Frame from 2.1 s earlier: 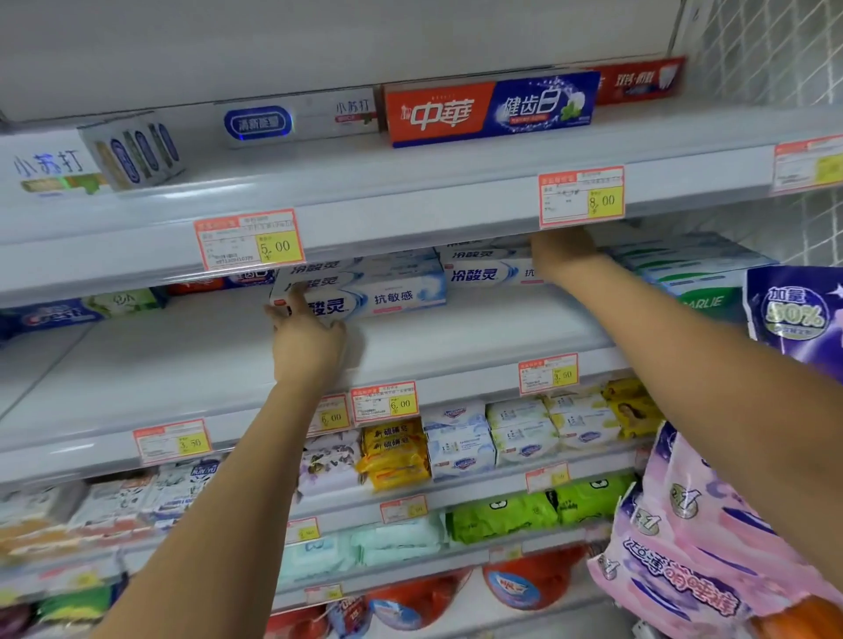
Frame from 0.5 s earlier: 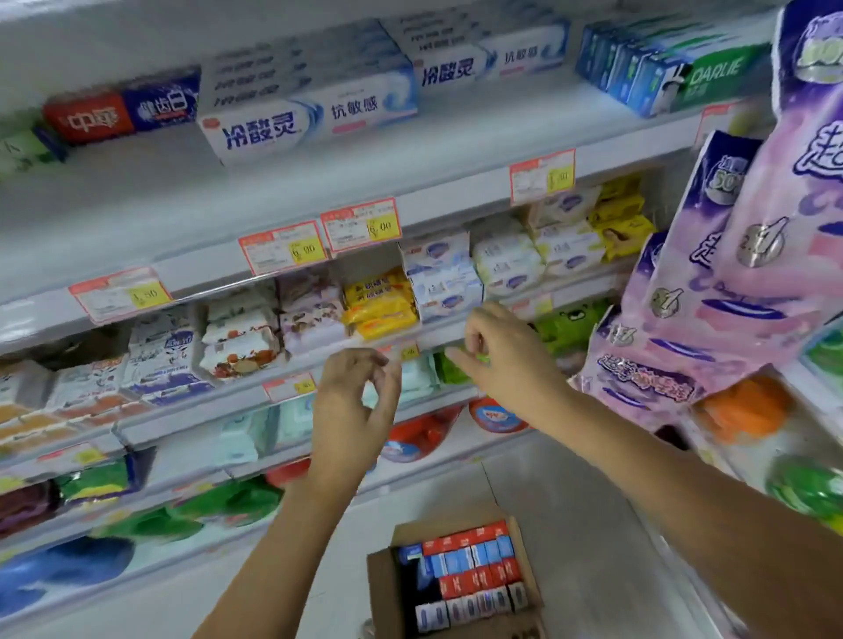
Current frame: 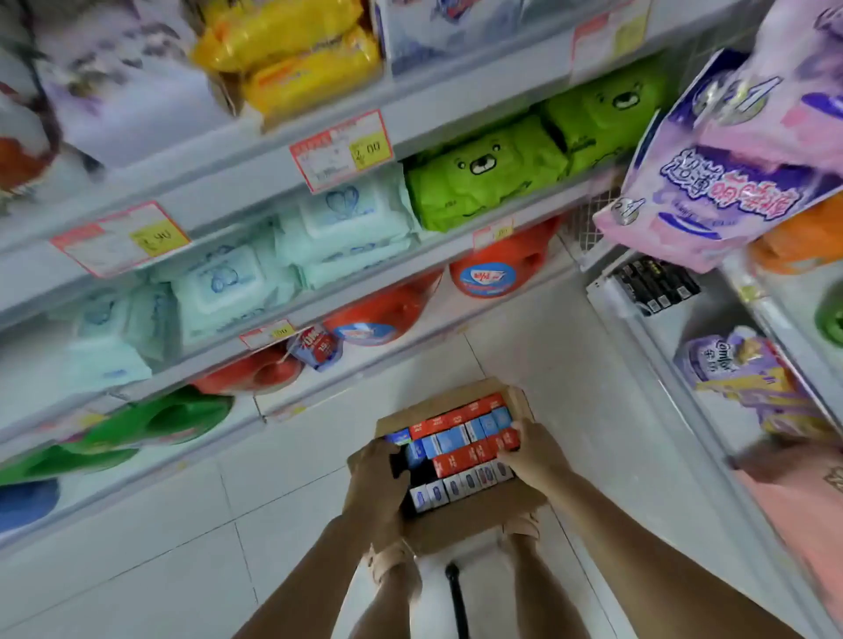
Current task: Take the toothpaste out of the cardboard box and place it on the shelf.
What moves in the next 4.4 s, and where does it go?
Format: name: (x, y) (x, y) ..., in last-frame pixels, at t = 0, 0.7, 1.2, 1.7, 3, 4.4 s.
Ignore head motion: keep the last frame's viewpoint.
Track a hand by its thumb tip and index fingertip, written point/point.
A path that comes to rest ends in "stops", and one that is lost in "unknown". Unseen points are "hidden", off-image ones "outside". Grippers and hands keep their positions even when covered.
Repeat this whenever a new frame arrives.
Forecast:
green and blue Crest toothpaste box: (399, 436) (399, 436) hidden hidden (357, 481) (405, 425)
green and blue Crest toothpaste box: (415, 453) (415, 453) (414, 459) (413, 464) (423, 436) (626, 326)
left hand: (403, 467)/(400, 473) (393, 452)/(394, 437) (389, 458)/(388, 448) (395, 452)/(396, 449) (285, 451)/(318, 450) (89, 367)/(300, 259)
right hand: (493, 452)/(500, 434) (416, 458)/(408, 426) (412, 472)/(408, 453) (416, 470)/(415, 454) (427, 438)/(441, 434) (663, 433)/(633, 318)

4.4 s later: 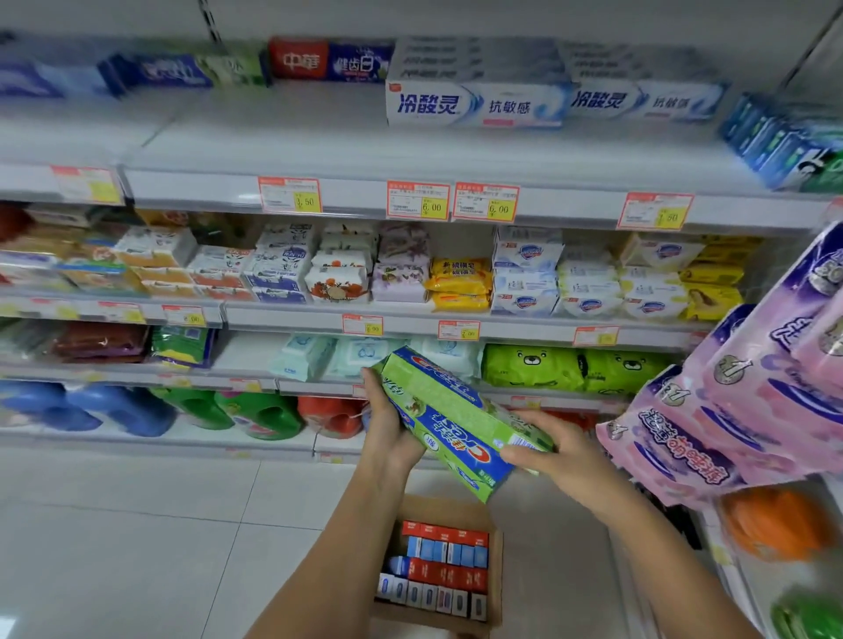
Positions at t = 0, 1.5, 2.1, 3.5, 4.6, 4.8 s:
green and blue Crest toothpaste box: (435, 428) (385, 456) (360, 367) hidden (185, 70) (185, 70)
green and blue Crest toothpaste box: (507, 424) (423, 397) (374, 304) (127, 54) (146, 75) (145, 75)
left hand: (371, 366)/(428, 365) (475, 371)/(461, 407) (390, 249)/(388, 308) (100, 100)/(110, 120) (127, 90)/(152, 107) (125, 91)/(149, 105)
right hand: (500, 450)/(502, 415) (493, 406)/(472, 357) (450, 272)/(442, 279) (184, 66)/(199, 51) (209, 105)/(228, 77) (213, 96)/(237, 83)

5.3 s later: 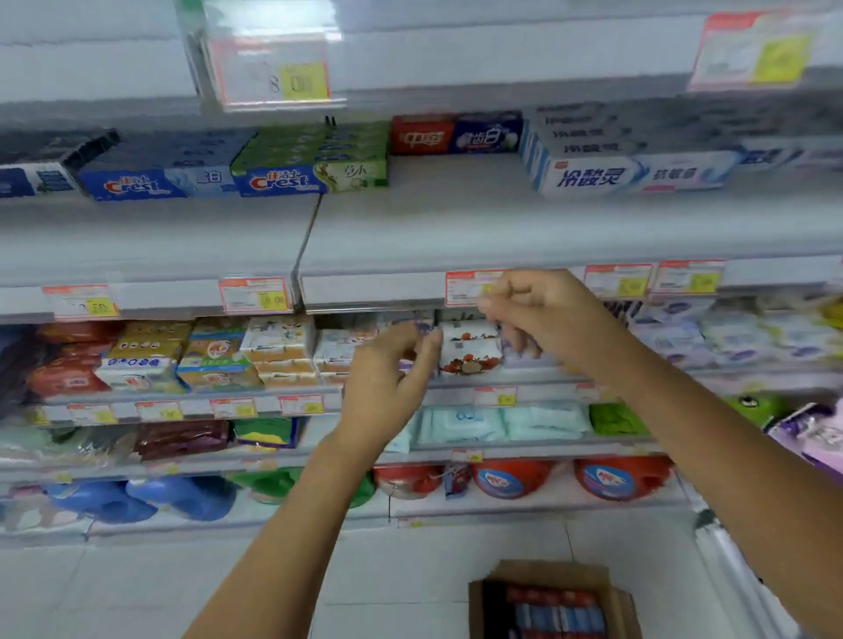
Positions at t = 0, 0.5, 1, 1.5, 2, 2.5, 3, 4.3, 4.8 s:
red and blue Zhonghua toothpaste box: (515, 593) (515, 593) (515, 593) (515, 593) (508, 593) (506, 607) (487, 591) (480, 506) (514, 501)
red and blue Zhonghua toothpaste box: (531, 595) (531, 595) (531, 595) (531, 595) (531, 595) (522, 593) (526, 587) (649, 459) (639, 438)
left hand: (437, 331)/(430, 367) (550, 570)/(550, 571) (528, 607)/(519, 599) (505, 609)/(509, 582) (498, 591)/(496, 578) (493, 606)/(495, 595) (489, 605)/(478, 591) (423, 486)/(435, 473) (440, 448)/(496, 425)
right hand: (479, 300)/(492, 323) (652, 586)/(642, 562) (591, 613)/(589, 593) (539, 612)/(533, 590) (533, 604)/(532, 602) (511, 593)/(524, 603) (510, 584)/(526, 600) (715, 476)/(669, 467) (745, 480)/(653, 445)

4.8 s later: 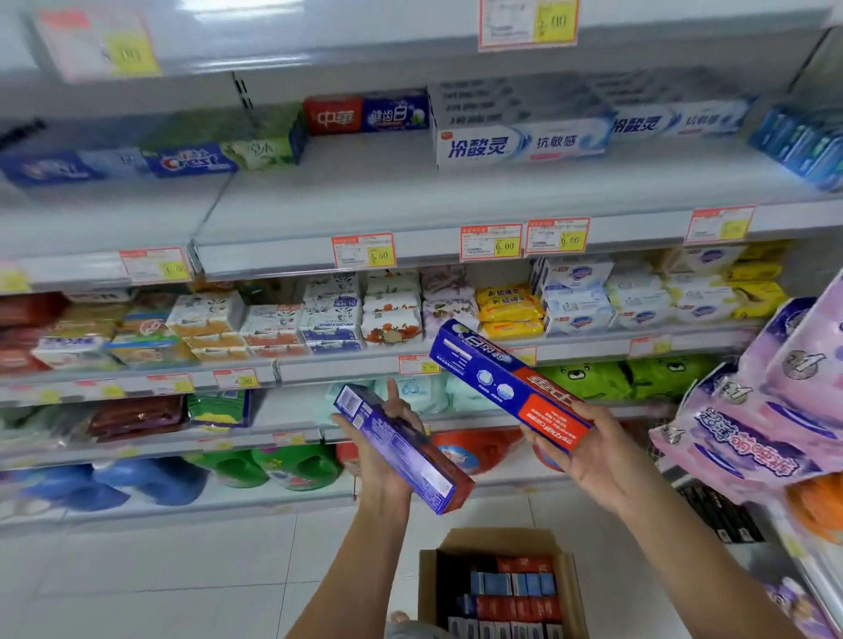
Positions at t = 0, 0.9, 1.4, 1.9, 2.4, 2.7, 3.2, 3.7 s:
red and blue Zhonghua toothpaste box: (402, 448) (424, 402) (457, 391) (455, 391) (484, 406) (476, 397) (441, 278) (396, 128)
red and blue Zhonghua toothpaste box: (511, 386) (514, 350) (500, 349) (487, 365) (505, 359) (497, 368) (547, 272) (429, 176)
left hand: (339, 404)/(396, 384) (403, 350)/(424, 358) (419, 341)/(437, 346) (407, 335)/(440, 345) (460, 325)/(474, 339) (479, 316)/(487, 322) (555, 287)/(533, 247) (393, 216)/(360, 127)
right hand: (576, 411)/(535, 396) (581, 363)/(537, 357) (535, 378)/(531, 349) (515, 407)/(519, 353) (517, 413)/(527, 376) (508, 410)/(518, 388) (546, 256)/(557, 223) (498, 193)/(511, 147)

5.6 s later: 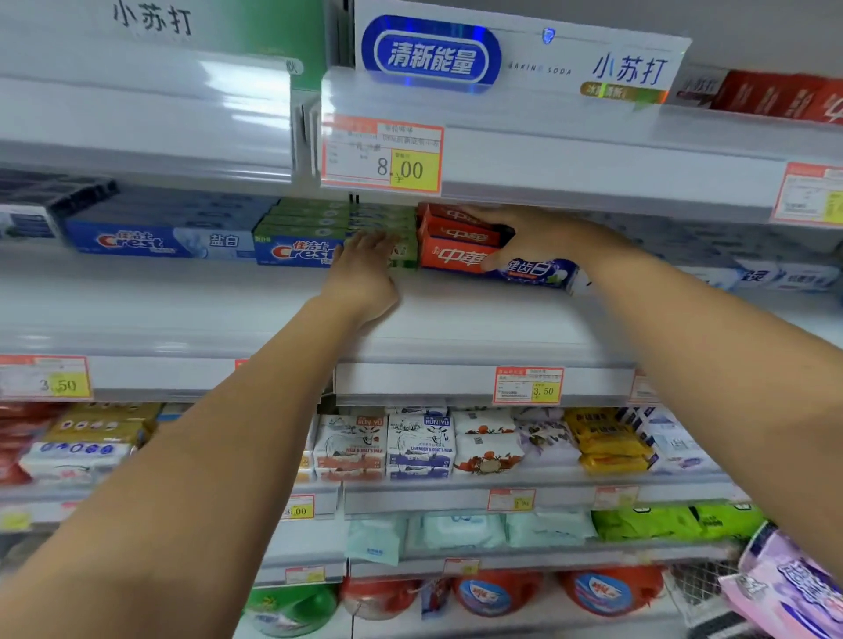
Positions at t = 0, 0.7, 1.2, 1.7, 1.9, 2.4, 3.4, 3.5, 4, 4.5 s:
red and blue Zhonghua toothpaste box: (498, 261) (501, 252) (488, 259) (475, 247) stops
white and blue Lengsuanling toothpaste box: (679, 284) (679, 284) (679, 284) (679, 284) (679, 284) (674, 285) (641, 282) (641, 281) (653, 282) (646, 284)
left hand: (381, 273)/(394, 226) (378, 274)/(394, 227) (376, 275)/(392, 227) (378, 271)/(392, 226) (379, 275)/(395, 228) (575, 274)/(564, 244) (598, 287)/(581, 245) (591, 284)/(578, 245) (606, 291)/(577, 235) (645, 299)/(635, 243)
right hand: (478, 263)/(467, 212) (488, 254)/(463, 201) (475, 266)/(450, 217) (468, 247)/(446, 212) (468, 245)/(456, 208) (667, 269)/(664, 237) (717, 264)/(698, 257) (718, 262)/(695, 251) (778, 245)/(755, 234) (739, 291)/(754, 242)

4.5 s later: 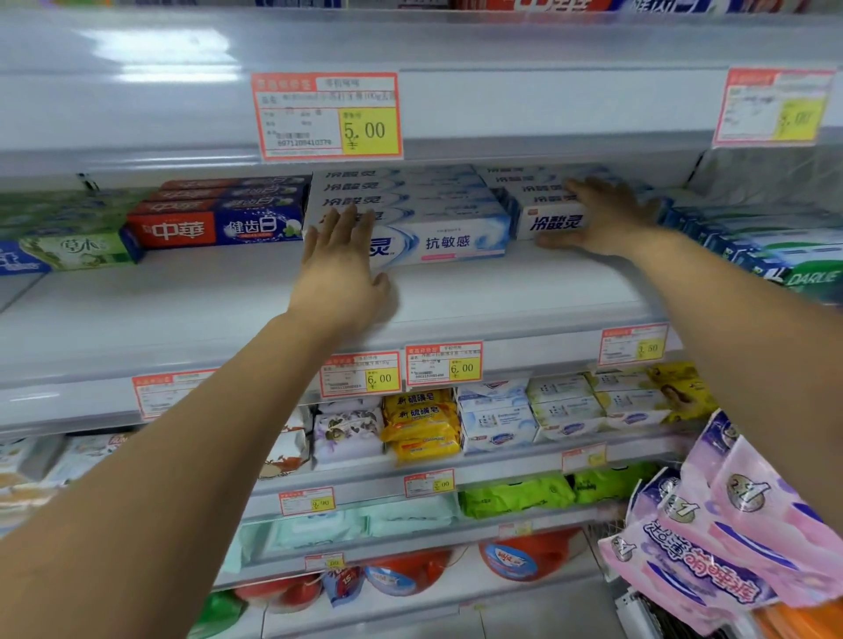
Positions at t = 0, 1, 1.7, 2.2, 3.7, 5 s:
left hand: (383, 267)/(365, 200) (521, 258)/(524, 209) (515, 267)/(525, 227) (492, 586)/(460, 618) outside outside/(431, 637)
right hand: (529, 242)/(562, 180) (606, 188)/(616, 201) (596, 173)/(613, 158) (510, 532)/(555, 560) outside outside

